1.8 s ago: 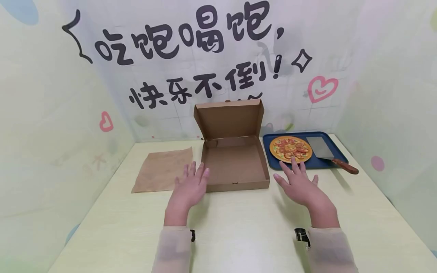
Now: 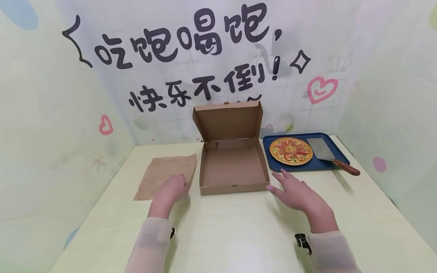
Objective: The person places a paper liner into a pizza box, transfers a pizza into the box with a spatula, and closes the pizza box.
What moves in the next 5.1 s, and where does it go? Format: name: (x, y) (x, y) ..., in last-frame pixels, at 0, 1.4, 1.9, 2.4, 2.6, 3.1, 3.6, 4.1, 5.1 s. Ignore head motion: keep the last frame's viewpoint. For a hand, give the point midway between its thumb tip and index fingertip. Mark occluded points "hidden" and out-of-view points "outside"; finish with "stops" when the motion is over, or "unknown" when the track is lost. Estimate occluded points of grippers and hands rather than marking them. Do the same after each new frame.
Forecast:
brown paper liner: (166, 175) (203, 172) (220, 167) (230, 166) (231, 167) stops
left hand: (179, 185) (224, 178) (241, 176) (251, 174) (252, 175) (255, 175) (246, 177) (230, 180) (201, 180)
right hand: (263, 180) (266, 184) (268, 185) (270, 186) unknown

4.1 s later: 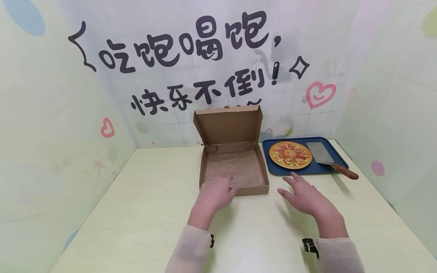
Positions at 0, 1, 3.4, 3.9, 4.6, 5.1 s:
metal spatula with wooden handle: (328, 162) (328, 162) (328, 161) (329, 163) (330, 165) (319, 174)
left hand: (230, 183) (201, 182) (207, 189) stops
right hand: (274, 185) (278, 184) (330, 169) unknown

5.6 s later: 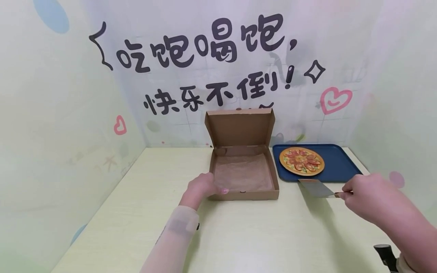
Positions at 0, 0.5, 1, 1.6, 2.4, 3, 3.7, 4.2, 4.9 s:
metal spatula with wooden handle: (326, 192) (323, 191) (324, 190) (319, 188) (316, 189) (312, 180) (312, 174) stops
right hand: (333, 196) (329, 197) (331, 199) (322, 197) (320, 193) (315, 187) (314, 183) stops

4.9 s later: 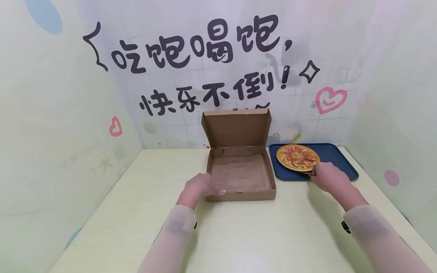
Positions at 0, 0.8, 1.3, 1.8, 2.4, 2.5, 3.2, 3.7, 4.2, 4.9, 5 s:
pizza: (298, 158) (301, 160) (303, 162) (302, 161) (281, 163) (275, 163) (240, 168) (239, 169) stops
metal spatula with wooden handle: (308, 173) (314, 175) (318, 176) (319, 177) (301, 177) (295, 178) (260, 175) (259, 175) (260, 176) (262, 180) (263, 180)

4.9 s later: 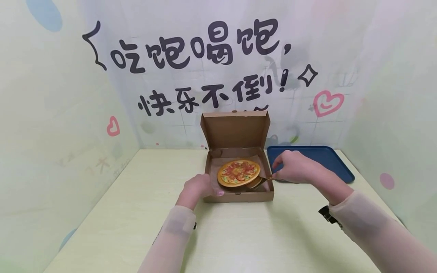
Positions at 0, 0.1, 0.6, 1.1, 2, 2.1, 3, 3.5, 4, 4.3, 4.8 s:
metal spatula with wooden handle: (260, 181) (262, 182) (271, 188) (275, 191) (286, 196) (287, 199) (277, 202) (273, 199) (293, 188) (306, 179) (323, 164)
right hand: (266, 174) (268, 174) (276, 173) (280, 173) (298, 195) (300, 200) (284, 218) (283, 212) (301, 200) (312, 189) (328, 174)

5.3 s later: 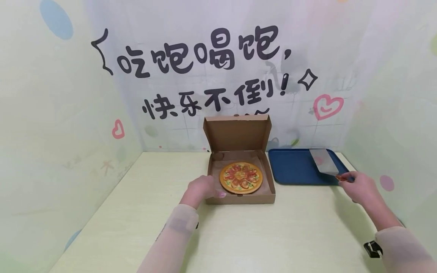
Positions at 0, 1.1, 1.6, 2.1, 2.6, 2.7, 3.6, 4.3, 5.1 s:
cardboard pizza box: (240, 160) (240, 160) (240, 160) (240, 160) (240, 160) (240, 160) (239, 160) (239, 163) (240, 174)
left hand: (214, 191) (214, 190) (214, 190) (214, 189) (213, 189) (209, 184) (197, 116) (198, 125) (206, 165)

